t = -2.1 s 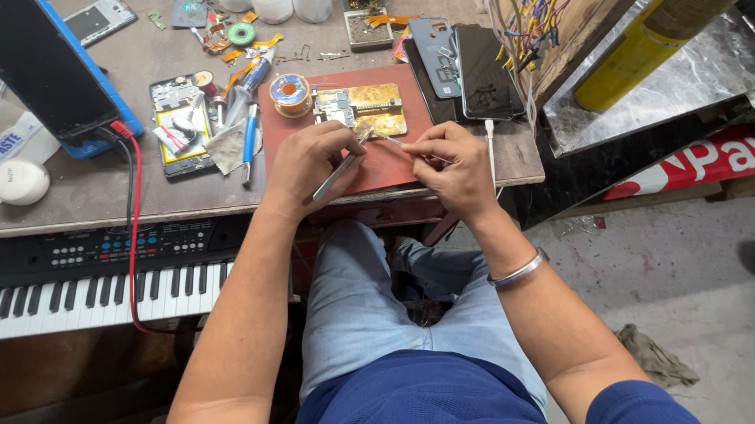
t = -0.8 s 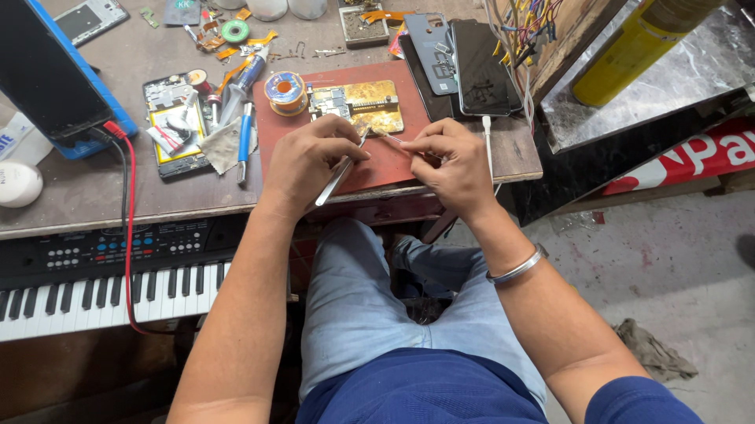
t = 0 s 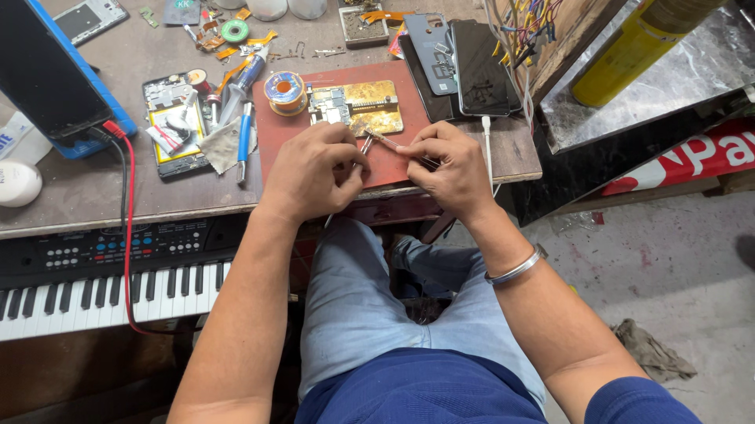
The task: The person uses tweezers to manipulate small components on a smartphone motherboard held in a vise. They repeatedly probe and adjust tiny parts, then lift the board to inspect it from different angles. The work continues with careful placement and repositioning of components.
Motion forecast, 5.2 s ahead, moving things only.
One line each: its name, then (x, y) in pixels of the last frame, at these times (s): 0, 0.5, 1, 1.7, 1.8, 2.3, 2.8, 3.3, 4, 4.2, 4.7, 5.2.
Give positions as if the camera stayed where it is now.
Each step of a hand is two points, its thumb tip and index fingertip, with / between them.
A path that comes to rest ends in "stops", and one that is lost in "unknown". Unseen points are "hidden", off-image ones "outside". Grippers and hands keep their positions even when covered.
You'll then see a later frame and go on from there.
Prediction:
silver metal tweezers: (355, 161) (351, 155) (350, 153) (349, 153) (349, 155) (349, 154) (352, 150) (355, 144) (354, 145) (351, 148) (355, 143) (349, 148)
thin flat metal file: (399, 148) (412, 134) (400, 145) (401, 142) (398, 148) (403, 140) (398, 143) (397, 143) (398, 138) (410, 142) (399, 138) (402, 142)
left hand: (357, 175)/(360, 172) (355, 158)/(351, 146) (356, 159)/(354, 146) (362, 158)/(358, 151) (361, 159)/(358, 152) (362, 159)/(359, 151) (359, 152)/(355, 146) (357, 150)/(350, 147) (362, 153)/(350, 145) (362, 160)/(348, 143) (357, 149)/(349, 145) (354, 149)/(349, 140)
right hand: (410, 164)/(403, 147) (420, 145)/(417, 131) (413, 158)/(406, 143) (418, 156)/(409, 142) (416, 159)/(406, 145) (419, 153)/(410, 138) (414, 156)/(404, 140) stops

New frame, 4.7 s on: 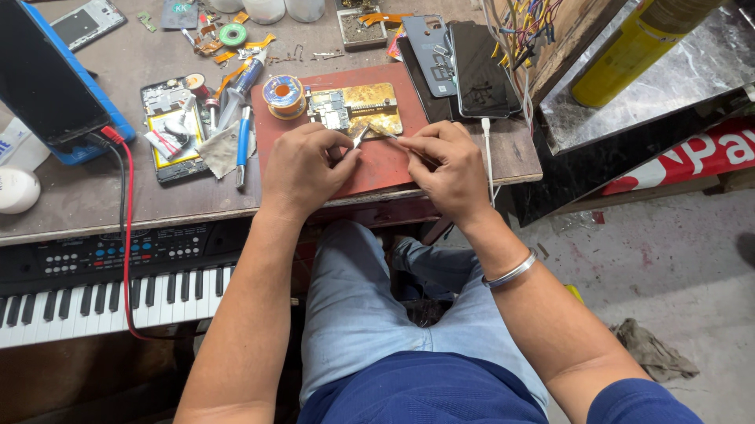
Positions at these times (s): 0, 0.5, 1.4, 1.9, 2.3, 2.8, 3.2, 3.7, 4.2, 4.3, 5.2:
silver metal tweezers: (354, 145) (348, 150) (349, 150) (347, 153) (346, 156) stops
thin flat metal file: (398, 140) (401, 144) (397, 145) (399, 145) (397, 144) (397, 147) (392, 150) (392, 147) (417, 147) (415, 154) (394, 155)
left hand: (356, 152)/(348, 147) (353, 151)/(348, 142) (358, 152)/(326, 126) (357, 154)/(323, 122) (359, 156)/(324, 125) (358, 158)/(322, 125) (357, 159)/(320, 124) (355, 161)/(319, 125) (353, 155)/(322, 124) (355, 154)/(323, 124) (359, 160)/(327, 128)
right hand: (411, 155)/(402, 139) (411, 158)/(403, 141) (411, 161)/(402, 147) (414, 161)/(405, 145) (411, 161)/(402, 146) (411, 161)/(401, 147) (408, 165)/(399, 151) (409, 162)/(398, 147) (419, 155)/(411, 137) (415, 160)/(406, 144) (408, 166)/(399, 154)

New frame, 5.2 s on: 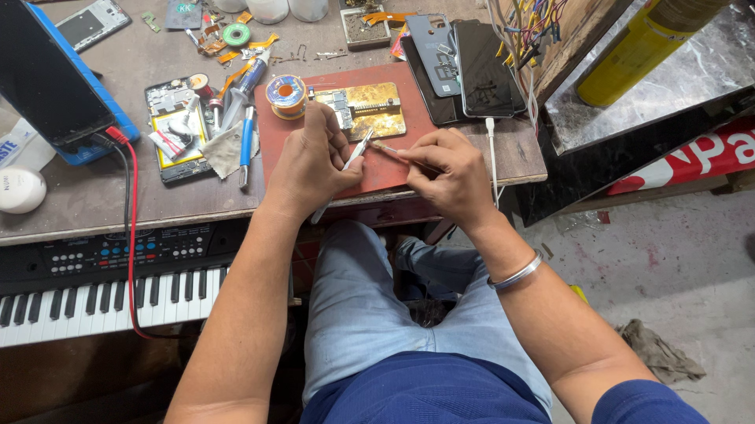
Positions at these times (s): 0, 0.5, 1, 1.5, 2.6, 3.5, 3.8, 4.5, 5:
thin flat metal file: (398, 154) (397, 154) (397, 155) (397, 154) (399, 143) (418, 146) (413, 147) stops
left hand: (362, 160)/(330, 127) (362, 160)/(330, 127) (362, 158)/(330, 127) (363, 160)/(330, 127) (362, 161)/(330, 128) (354, 150)/(361, 141) stops
right hand: (412, 166)/(402, 153) (411, 167)/(401, 153) (411, 168)/(401, 153) (409, 169)/(400, 154) (416, 161)/(406, 145) (422, 154)/(414, 139) (420, 158)/(411, 144) stops

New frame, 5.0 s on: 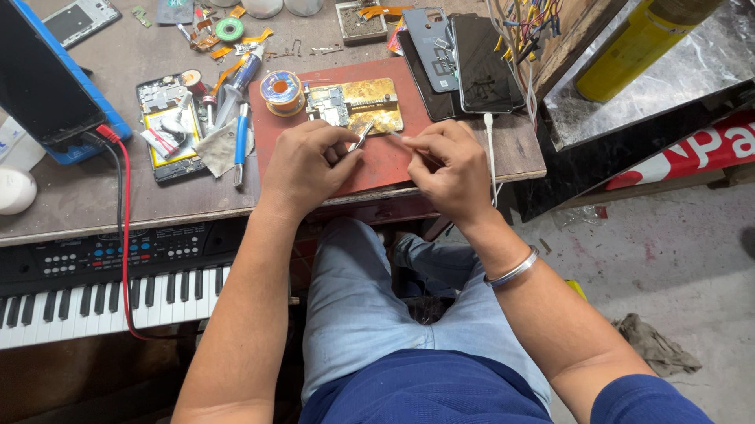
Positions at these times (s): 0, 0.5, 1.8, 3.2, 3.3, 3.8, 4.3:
left hand: (358, 154)/(354, 141) (357, 153)/(343, 142) (360, 158)/(335, 139) stops

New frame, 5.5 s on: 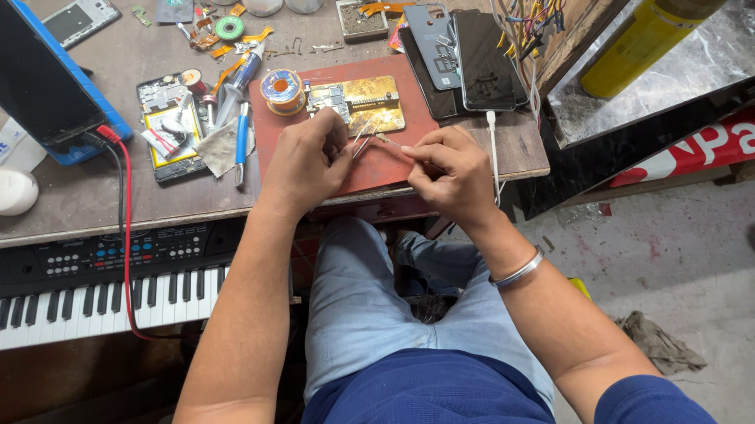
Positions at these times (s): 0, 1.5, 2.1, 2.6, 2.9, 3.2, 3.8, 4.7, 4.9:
thin flat metal file: (402, 148) (399, 143) (401, 143) (410, 137) (418, 141) (416, 144) (399, 140) stops
left hand: (356, 148)/(338, 140) (356, 149)/(338, 137) (362, 149)/(342, 139) (366, 152)/(355, 122) (363, 156)/(350, 126) (364, 159)/(353, 140) (365, 162)/(360, 147) stops
right hand: (417, 164)/(407, 149) (411, 159)/(403, 144) (414, 157)/(405, 142) (418, 151)/(409, 133) (421, 150)/(411, 131) (419, 154)/(410, 137) (414, 157)/(404, 139) stops

